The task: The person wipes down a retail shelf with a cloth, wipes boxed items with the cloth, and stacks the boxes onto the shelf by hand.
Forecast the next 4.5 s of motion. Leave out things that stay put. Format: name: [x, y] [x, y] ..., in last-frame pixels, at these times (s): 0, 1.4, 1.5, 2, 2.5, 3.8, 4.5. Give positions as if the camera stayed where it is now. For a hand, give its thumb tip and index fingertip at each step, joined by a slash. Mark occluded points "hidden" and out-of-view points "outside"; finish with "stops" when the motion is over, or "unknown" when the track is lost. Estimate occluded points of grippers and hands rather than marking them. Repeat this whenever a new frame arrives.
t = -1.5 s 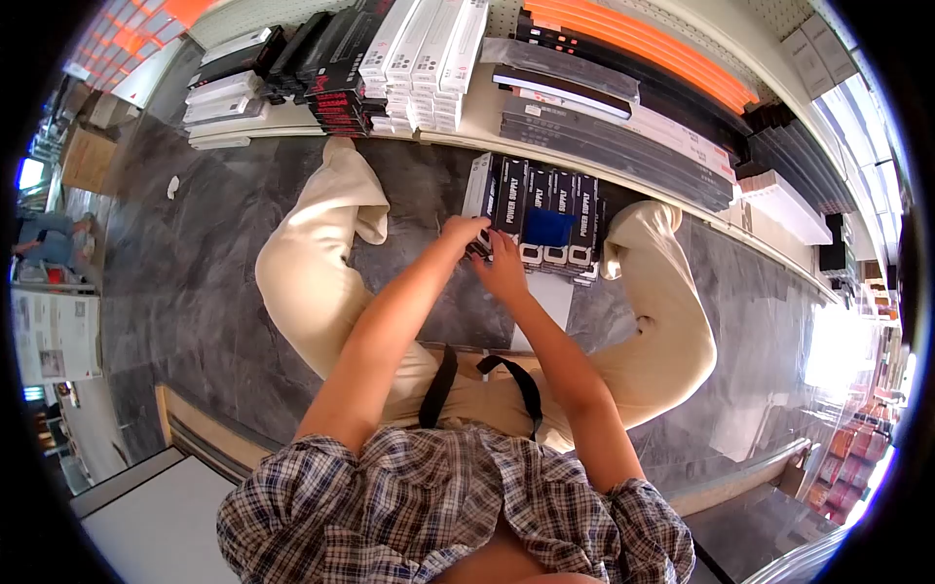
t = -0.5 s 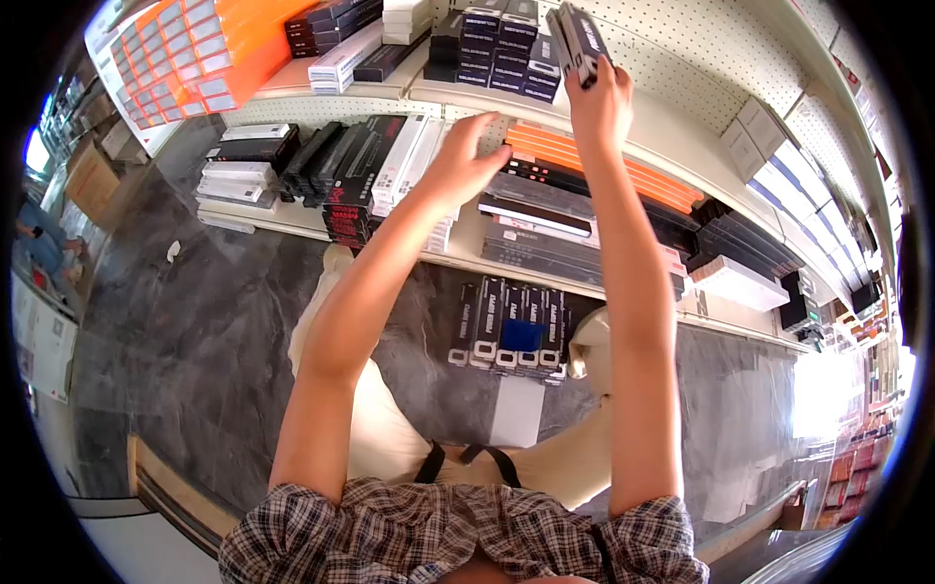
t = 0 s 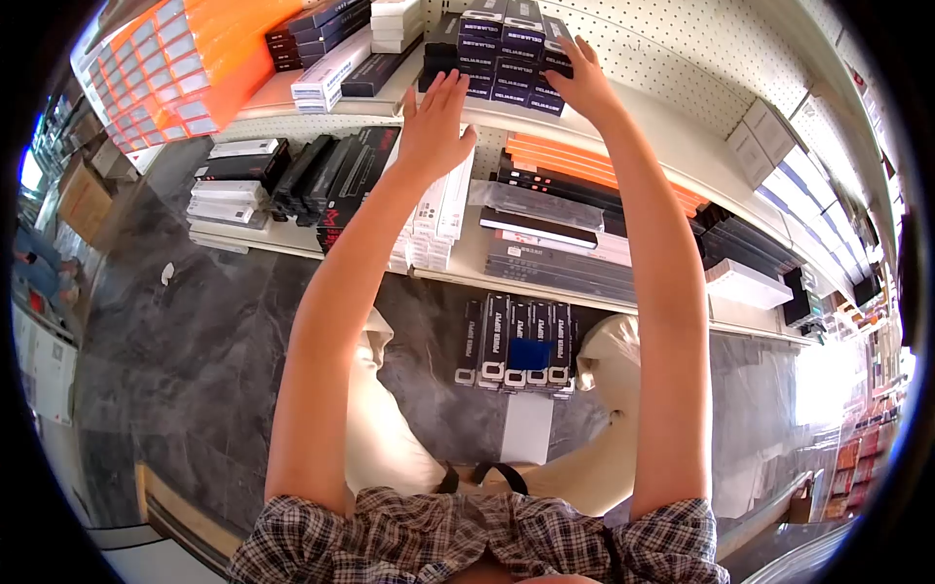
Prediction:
blue cloth: [529, 355] [529, 355] [529, 355] [529, 355] hidden [525, 353] [555, 350]
navy power supply boxes: [557, 47] hidden hidden hidden [553, 77] stops
navy power supply boxes: [495, 337] [495, 337] [495, 337] [468, 331] [568, 267] hidden hidden
left hand: [467, 127]/[464, 79] [466, 355]/[463, 357] [471, 363]/[463, 360] [459, 340]/[455, 342] [523, 307]/[531, 294] [494, 329]/[480, 322] [499, 355]/[489, 344]
right hand: [549, 74]/[563, 42] [512, 359]/[512, 347] [511, 361]/[511, 349] [475, 363]/[487, 336] [522, 346]/[563, 318] [539, 352]/[537, 339] [543, 352]/[552, 339]

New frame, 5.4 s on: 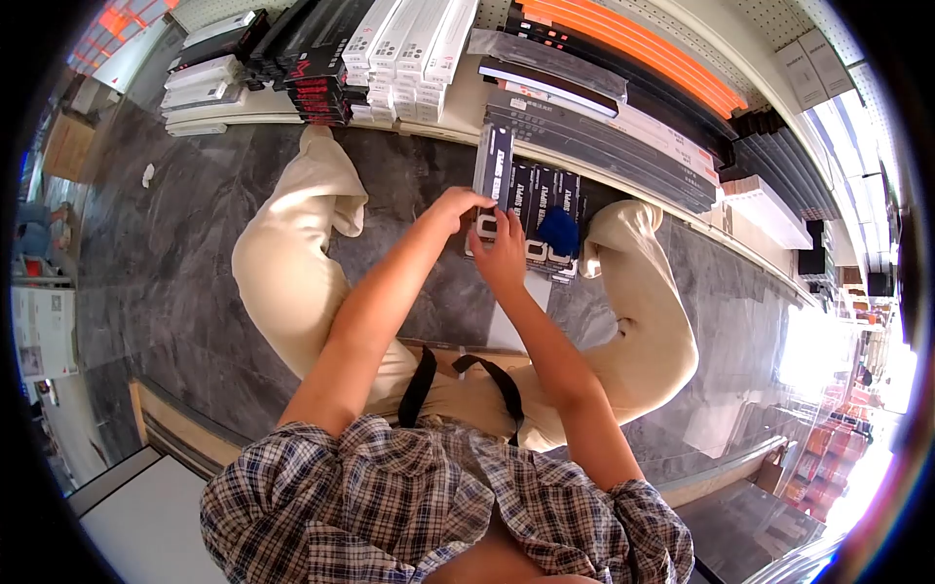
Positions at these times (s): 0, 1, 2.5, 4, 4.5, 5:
navy power supply boxes: [494, 180] [501, 160] outside hidden hidden outside
navy power supply boxes: hidden hidden [487, 196] [491, 205] [489, 192] [556, 169]
left hand: [493, 200]/[491, 199] [514, 170]/[511, 180] [492, 110]/[512, 94] [488, 233]/[475, 230] [495, 217]/[491, 223] [561, 236]/[553, 215]
right hand: [476, 234]/[500, 210] [507, 219]/[535, 197] outside [511, 243]/[510, 233] [479, 237]/[500, 214] [528, 250]/[575, 227]

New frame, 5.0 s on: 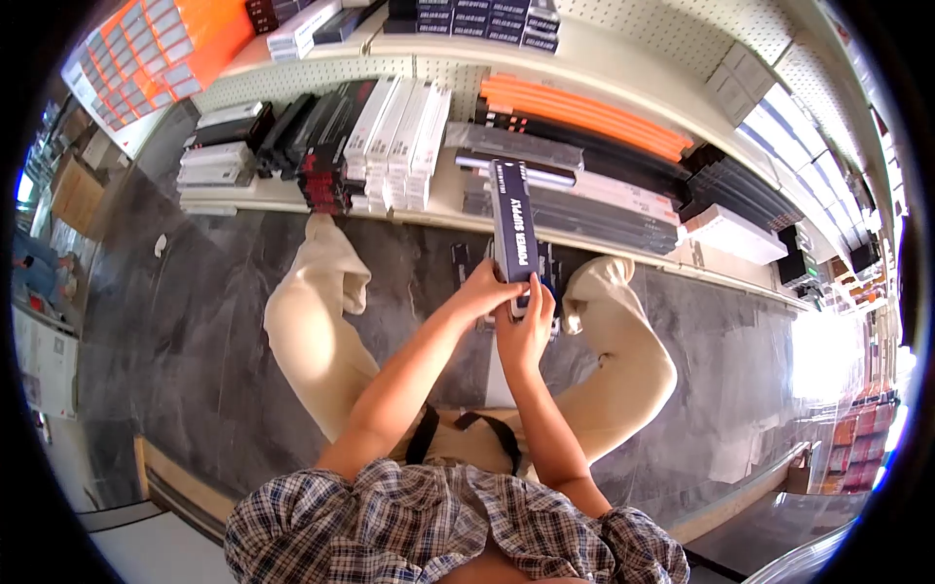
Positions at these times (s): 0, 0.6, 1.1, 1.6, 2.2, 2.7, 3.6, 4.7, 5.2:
navy power supply boxes: [513, 231] outside outside outside outside [548, 8] stops
navy power supply box: [460, 266] [460, 266] [460, 266] [460, 266] [460, 266] [460, 266] [477, 277] [466, 292] [472, 241]
left hand: [529, 286]/[522, 272] [537, 88]/[524, 69] [476, 134]/[483, 129] [472, 143]/[480, 136] [478, 151]/[485, 145] [463, 205]/[464, 198] [478, 305]/[468, 290] [462, 315]/[459, 310] [479, 265]/[478, 257]
right hand: [503, 300]/[538, 276] [562, 33]/[592, 10] [533, 16]/outside outside [547, 18]/[567, 7] [556, 118]/[555, 110] [503, 304]/[499, 302] [484, 307]/[486, 300] [487, 305]/[502, 277]

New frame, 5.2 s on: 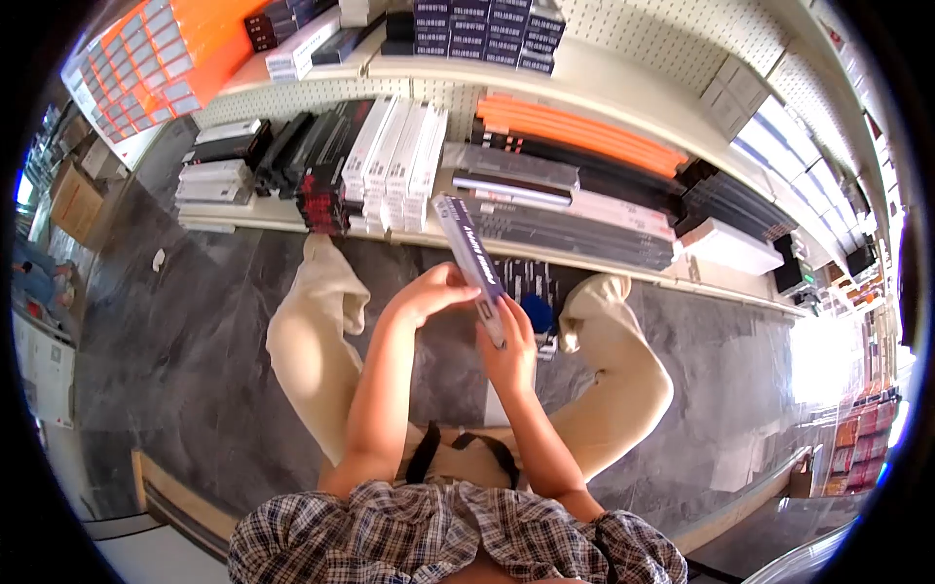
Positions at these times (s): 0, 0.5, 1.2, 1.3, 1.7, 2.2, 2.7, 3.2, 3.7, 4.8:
blue cloth: [536, 314] [536, 314] [536, 314] [536, 314] [531, 308] [562, 314] [556, 325] [553, 327] [554, 338] [554, 338]
navy power supply box: [470, 266] outside [547, 1] stops
stack of navy power supply boxes: [493, 301] [493, 301] [493, 301] [493, 301] [493, 301] [493, 301] [493, 301] [487, 301] [490, 301] [475, 310]
left hand: [477, 289]/[476, 280] [466, 230]/[476, 218] [464, 230]/[471, 227] [474, 241]/[477, 236] [484, 313]/[467, 300] [506, 310]/[478, 299] [498, 309]/[486, 309] [492, 308]/[485, 311] [494, 309]/[486, 307] [475, 315]/[473, 321]
right hand: [485, 328]/[500, 300] [566, 33]/[581, 8] [572, 152]/[575, 125] [560, 229]/[560, 208] [529, 312]/[541, 294] [562, 317]/[572, 313] [550, 326]/[549, 334] [550, 326]/[556, 323] [523, 320]/[521, 317] [472, 332]/[475, 333]

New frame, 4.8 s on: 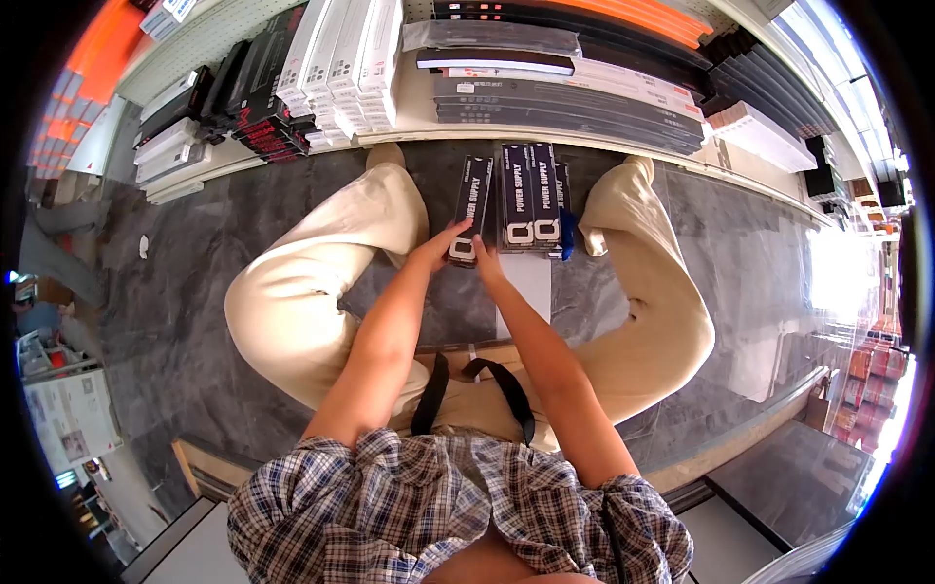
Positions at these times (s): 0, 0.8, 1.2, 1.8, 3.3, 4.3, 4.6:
stack of navy power supply boxes: [470, 210] [457, 181] outside outside outside outside hidden
left hand: [469, 218]/[470, 223] [449, 204]/[445, 181] outside outside outside outside outside
right hand: [469, 236]/[475, 235] [460, 226]/[464, 201] [686, 22]/[632, 25] unknown

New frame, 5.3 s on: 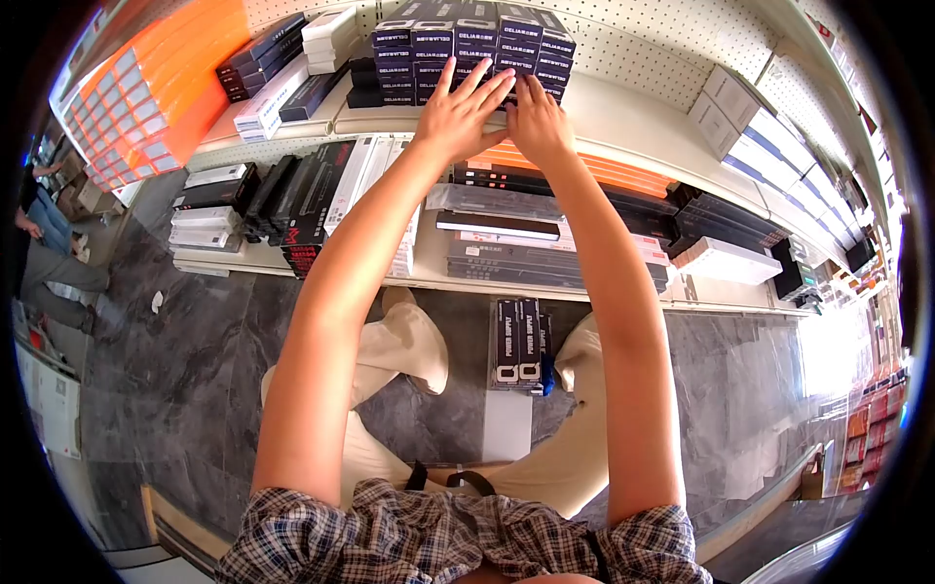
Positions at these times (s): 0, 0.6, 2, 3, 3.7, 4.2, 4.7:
navy power supply box: hidden [513, 99] [507, 103] [662, 149] [518, 29] [515, 48] [511, 43]
left hand: [507, 132]/[512, 77] [504, 115]/[509, 72] [495, 110]/[513, 70] [511, 108]/[521, 93] [492, 135]/[501, 113] [462, 147]/[470, 117] [461, 150]/[470, 118]
right hand: [511, 105]/[520, 81] [513, 112]/[516, 81] [514, 113]/[510, 92] [686, 210]/[705, 192] [562, 78]/[567, 46] [516, 88]/[522, 57] [507, 70]/[513, 38]

